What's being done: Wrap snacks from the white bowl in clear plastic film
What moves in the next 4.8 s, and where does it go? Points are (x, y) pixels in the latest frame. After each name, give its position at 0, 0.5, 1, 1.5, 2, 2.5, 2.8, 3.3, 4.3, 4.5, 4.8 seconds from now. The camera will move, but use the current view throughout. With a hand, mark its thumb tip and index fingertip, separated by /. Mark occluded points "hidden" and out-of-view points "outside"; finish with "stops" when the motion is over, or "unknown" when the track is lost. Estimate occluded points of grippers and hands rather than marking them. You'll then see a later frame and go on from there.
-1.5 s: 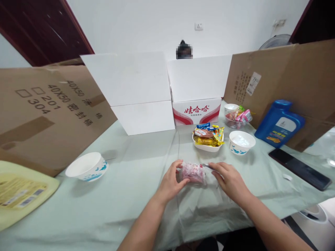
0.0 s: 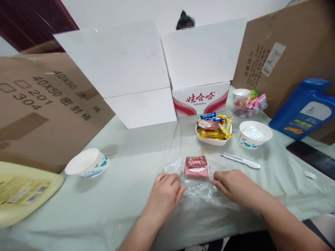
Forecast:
clear plastic film: (198, 184) (203, 193) (203, 193) (203, 193) (203, 193) (203, 193) (203, 193) (191, 188) (196, 183) (196, 186) (193, 177)
red snack packets: (196, 168) (195, 167) (201, 165) (213, 115) (216, 116) (215, 118) (216, 118) stops
left hand: (185, 188)/(182, 190) (190, 188)/(190, 166) (193, 199)/(188, 169) (193, 197)/(188, 170) (191, 193)/(189, 170) (190, 189)/(189, 171) (187, 180)/(185, 171) (168, 171)/(164, 162) (166, 210)/(169, 212) (169, 192)/(169, 189) (168, 169)/(166, 162)
right hand: (213, 181)/(216, 184) (202, 178)/(195, 161) (209, 163)/(202, 160) (219, 112)/(214, 109) (219, 117)/(217, 117) (220, 118)/(216, 118) (223, 115)/(218, 116) (201, 189)/(196, 165) (245, 201)/(237, 200) (240, 179)/(237, 179) (223, 158)/(221, 159)

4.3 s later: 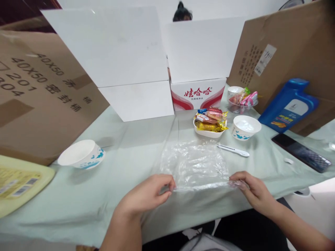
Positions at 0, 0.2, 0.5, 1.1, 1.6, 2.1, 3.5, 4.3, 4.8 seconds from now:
clear plastic film: (196, 167) (197, 169) (193, 163) (191, 160) (193, 160) (194, 158) (191, 162) (203, 168) (204, 167)
left hand: (169, 193)/(172, 195) (171, 177)/(171, 175) (168, 158)/(166, 152) (160, 149)/(154, 147) (169, 169)/(166, 147) (168, 165)/(163, 150) (181, 178)/(179, 156) (175, 180)/(179, 184) (173, 166)/(173, 168)
right hand: (238, 181)/(231, 182) (235, 163)/(231, 164) (218, 148)/(217, 149) (221, 151)/(221, 148) (222, 151)/(222, 148) (222, 151)/(225, 146) (203, 167)/(203, 151) (233, 192)/(223, 182) (240, 168)/(233, 165)

